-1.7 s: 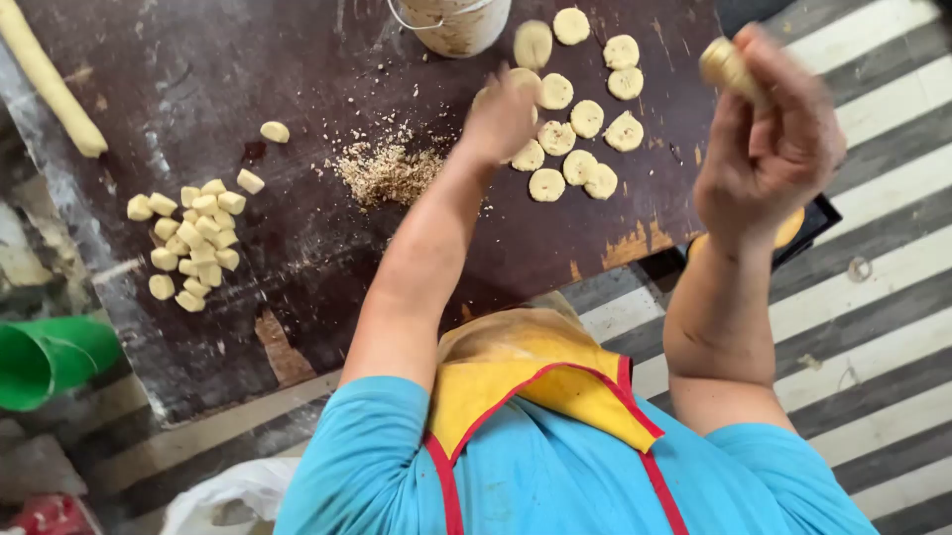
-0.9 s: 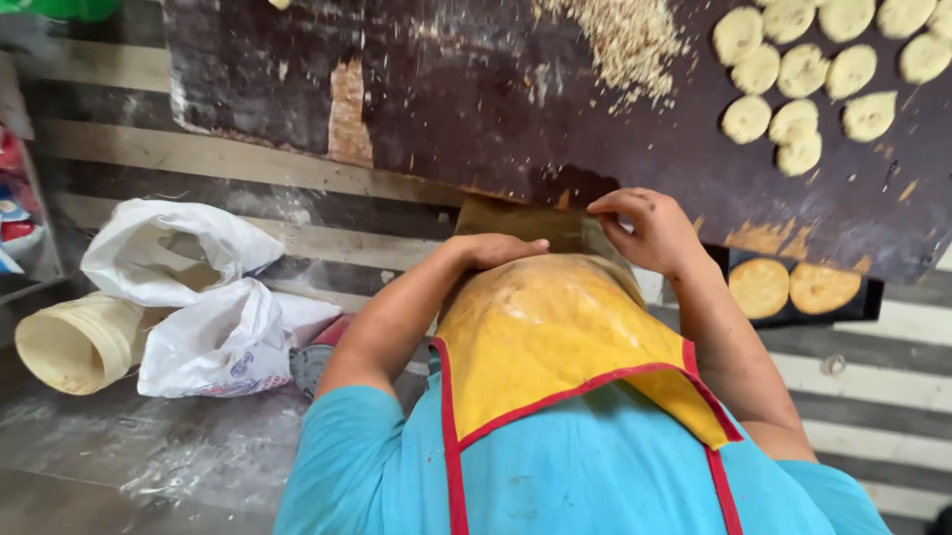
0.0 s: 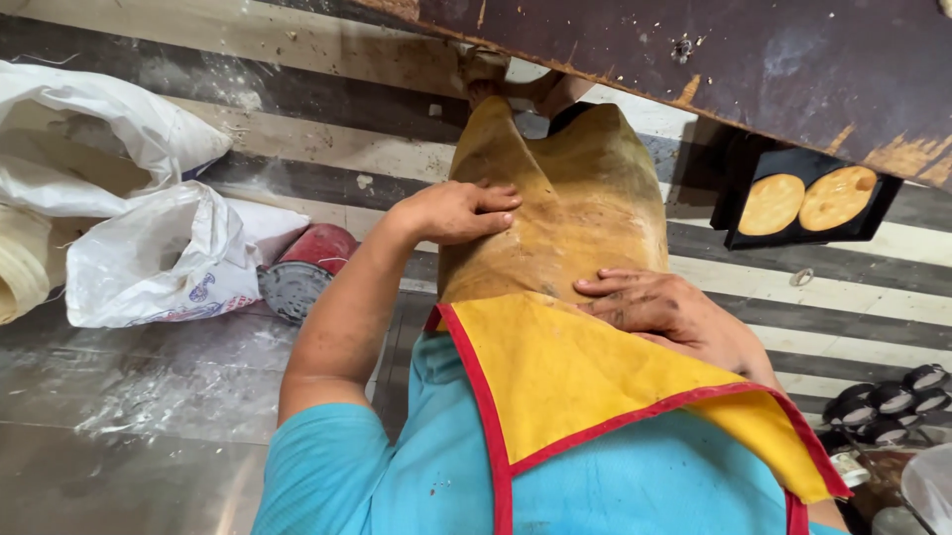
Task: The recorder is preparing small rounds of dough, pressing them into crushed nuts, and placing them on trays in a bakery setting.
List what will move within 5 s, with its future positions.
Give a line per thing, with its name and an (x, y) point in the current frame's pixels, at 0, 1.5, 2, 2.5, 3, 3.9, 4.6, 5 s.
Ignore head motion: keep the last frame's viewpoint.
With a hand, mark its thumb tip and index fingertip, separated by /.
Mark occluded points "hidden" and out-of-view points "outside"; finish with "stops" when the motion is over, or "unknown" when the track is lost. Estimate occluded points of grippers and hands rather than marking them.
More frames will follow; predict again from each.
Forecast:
left hand: (510, 225)/(517, 201) (566, 170)/(562, 160) (560, 141)/(541, 145) (515, 164)/(518, 157) (554, 154)/(533, 148) (544, 175)/(532, 155) (555, 46)/(557, 51) outside
right hand: (626, 347)/(582, 315) (662, 323)/(623, 295) (651, 300)/(621, 283) (584, 175)/(562, 166) (564, 143)/(565, 135) (695, 194)/(715, 188) (764, 110)/(775, 108) (729, 72)/(737, 81)

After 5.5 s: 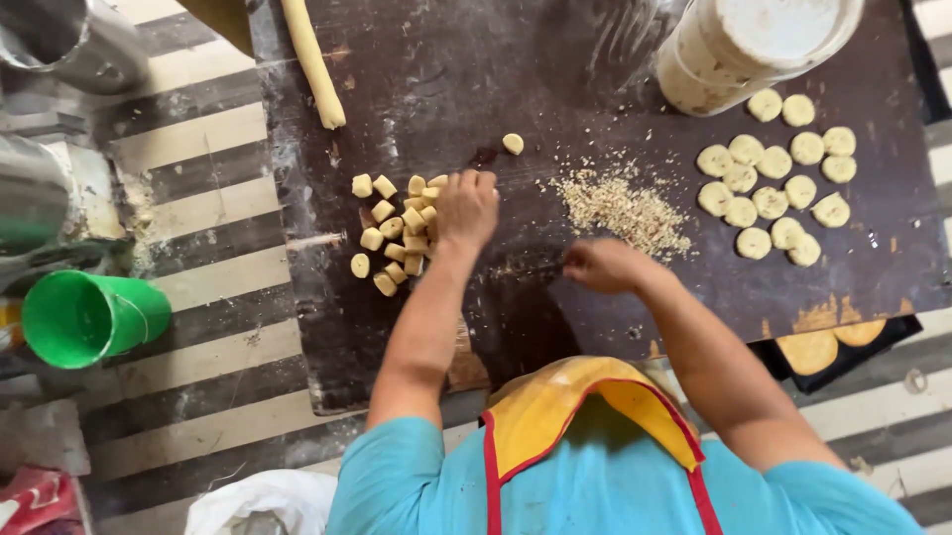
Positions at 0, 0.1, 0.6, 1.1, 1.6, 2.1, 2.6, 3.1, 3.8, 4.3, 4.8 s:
small dough piece: (501, 212) (505, 218) (527, 268) (550, 182) (580, 221) (543, 243) hidden hidden (545, 269) (544, 268) (849, 192)
small dough piece: (512, 143) (512, 143) (512, 155) (576, 227) hidden hidden hidden hidden (663, 285) (706, 295) (909, 193)
left hand: (488, 190)/(486, 183) (510, 218)/(502, 203) (528, 272)/(523, 248) (558, 190)/(555, 168) (602, 228)/(600, 209) (578, 253)/(569, 241) (582, 232)/(558, 215) (596, 235)/(557, 209) (567, 281)/(564, 262) (574, 267)/(567, 257) outside
right hand: (568, 273)/(568, 264) (548, 229)/(548, 221) (514, 155)/(512, 138) (580, 240)/(579, 230) (696, 260)/(696, 262) (698, 294)/(698, 283) (701, 264)/(728, 248) (693, 261)/(728, 238) (690, 290)/(693, 283) (748, 305)/(742, 289) outside

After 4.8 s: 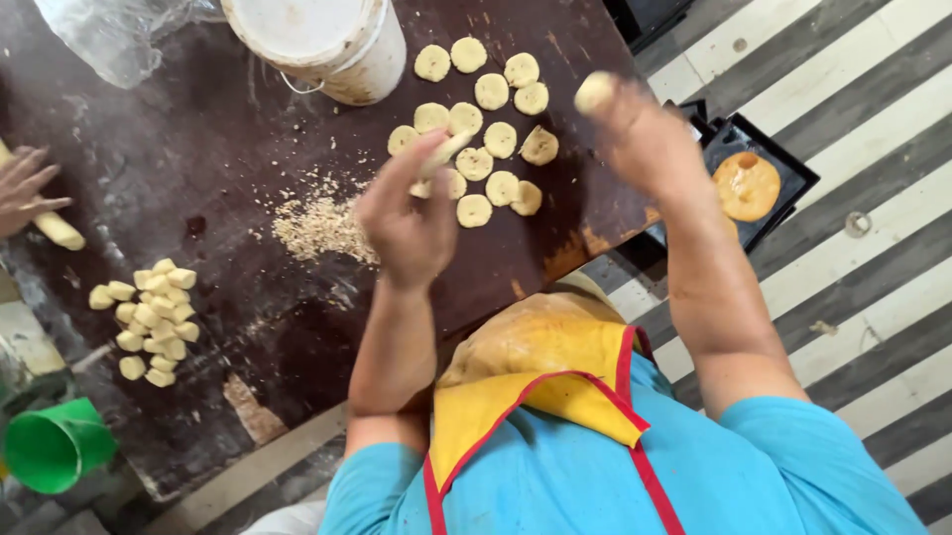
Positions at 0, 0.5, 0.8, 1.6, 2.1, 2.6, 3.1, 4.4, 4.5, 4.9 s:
small dough piece: (445, 152) (566, 186) stops
small dough piece: (595, 94) (587, 111) stops
small dough piece: (159, 377) (159, 377) (159, 377) (159, 377) (167, 382) (166, 386) (340, 290) hidden hidden (309, 335)
small dough piece: hidden hidden hidden hidden (184, 335) (344, 326) (375, 287) hidden hidden (428, 290)
left hand: (448, 163)/(437, 137) (516, 231)/(515, 221) (472, 287)/(470, 278) (158, 396)/(134, 392) (167, 383)/(132, 383) (158, 388)/(137, 391) (336, 299)/(333, 287) (313, 296)/(260, 276) (315, 295)/(262, 274) (289, 301)/(280, 282)
right hand: (614, 135)/(602, 104) (644, 160)/(643, 150) (630, 132)/(617, 124) (293, 311)/(275, 303) (172, 352)/(160, 329) (323, 351)/(320, 327) (355, 302)/(360, 287) (390, 275)/(397, 234) (390, 272)/(399, 230) (430, 232)/(442, 215)

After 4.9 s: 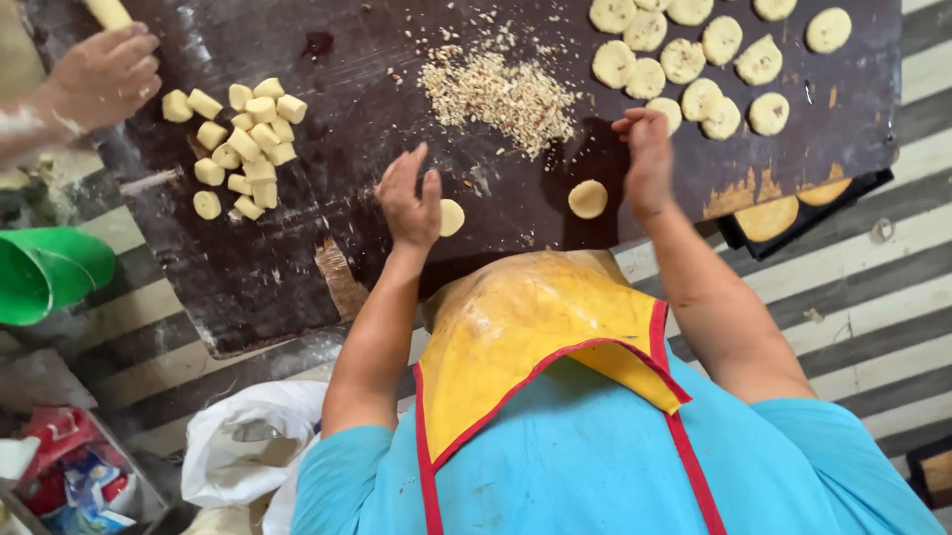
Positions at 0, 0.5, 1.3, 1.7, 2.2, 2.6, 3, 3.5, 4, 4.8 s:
small dough piece: (446, 217) (463, 232) (648, 127) stops
small dough piece: (588, 198) (579, 205) outside (802, 92) stops
small dough piece: hidden hidden hidden hidden (229, 238) (210, 213) (269, 275) (348, 230) (440, 162) (444, 197)
small dough piece: hidden hidden hidden hidden hidden hidden (249, 209) (465, 193) (523, 185) (537, 193)
left hand: (435, 173)/(423, 147) (471, 235)/(468, 216) (614, 186)/(644, 159) (522, 217)/(512, 191) (386, 214)/(374, 199) (246, 230)/(209, 206) (286, 272)/(267, 263) (353, 234)/(342, 216) (449, 166)/(439, 140) (468, 175)/(420, 129)
right hand: (622, 132)/(633, 116) (591, 210)/(601, 192) outside (663, 200)/(655, 188) (510, 237)/(497, 224) (332, 247)/(307, 232) (254, 213)/(227, 199) (455, 211)/(458, 187) (512, 201)/(520, 184) (507, 162)/(534, 113)

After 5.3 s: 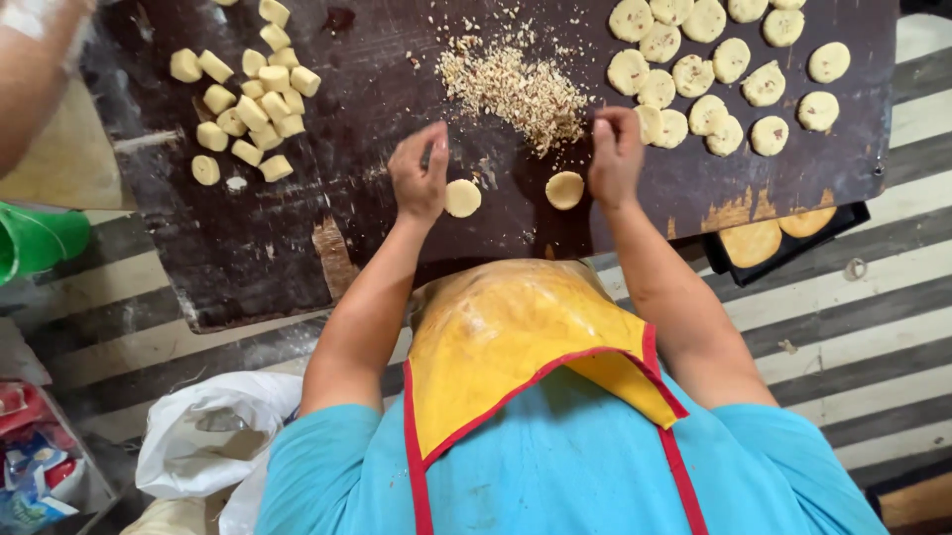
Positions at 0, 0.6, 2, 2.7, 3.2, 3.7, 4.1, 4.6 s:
small dough piece: (461, 198) (484, 203) outside stops
small dough piece: (564, 189) (566, 211) (833, 25) stops
small dough piece: (275, 168) (275, 168) (275, 168) (289, 204) (295, 199) (430, 171) (500, 139) (439, 217)
small dough piece: hidden hidden hidden hidden (369, 155) (585, 207) (547, 164) (558, 218)
left hand: (443, 144)/(444, 129) (495, 205)/(497, 181) (411, 197)/(408, 191) (297, 207)/(263, 203) (304, 199)/(271, 193) (442, 180)/(426, 157) (510, 150)/(507, 129) (464, 219)/(439, 188)
right hand: (591, 122)/(594, 109) (583, 217)/(584, 205) (602, 211)/(595, 202) (308, 123)/(301, 81) (350, 168)/(361, 135) (577, 217)/(592, 197) (548, 174)/(549, 158) (534, 240)/(549, 195)

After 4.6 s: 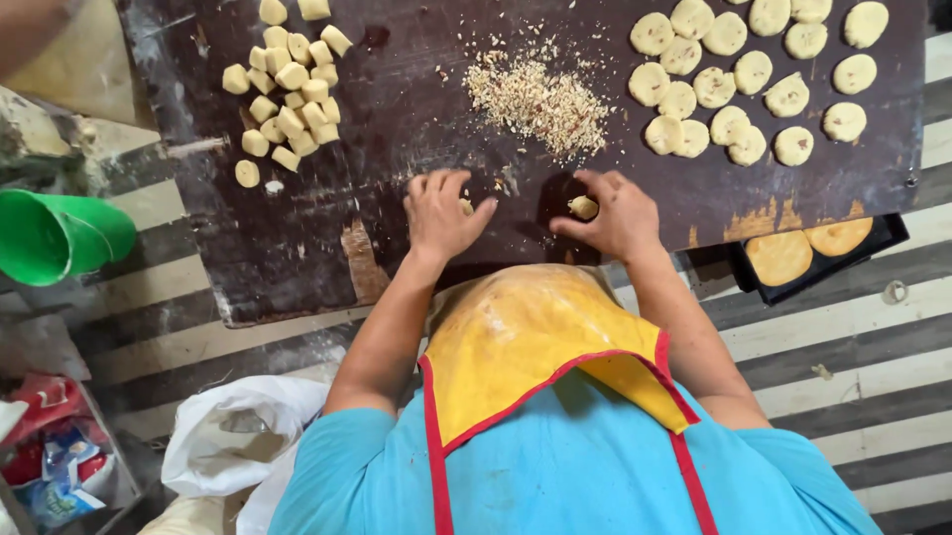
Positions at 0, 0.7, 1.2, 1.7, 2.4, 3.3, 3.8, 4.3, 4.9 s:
small dough piece: (464, 207) (464, 206) (463, 206) (485, 189) (571, 160) outside hidden hidden hidden
small dough piece: (583, 208) (576, 206) (579, 201) (598, 203) outside outside hidden hidden hidden
left hand: (489, 206)/(466, 175) (485, 150)/(442, 110) (462, 212)/(452, 200) (482, 189)/(484, 172) (584, 155)/(582, 140) (781, 109)/(788, 97) (592, 269)/(596, 254) (570, 344)/(590, 339) (693, 496)/(715, 496)
right hand: (559, 227)/(574, 183) (559, 155)/(594, 109) (581, 198)/(593, 181) (606, 197)/(608, 179) outside (631, 285)/(623, 287) (755, 297)/(751, 288) (668, 390)/(685, 363) outside

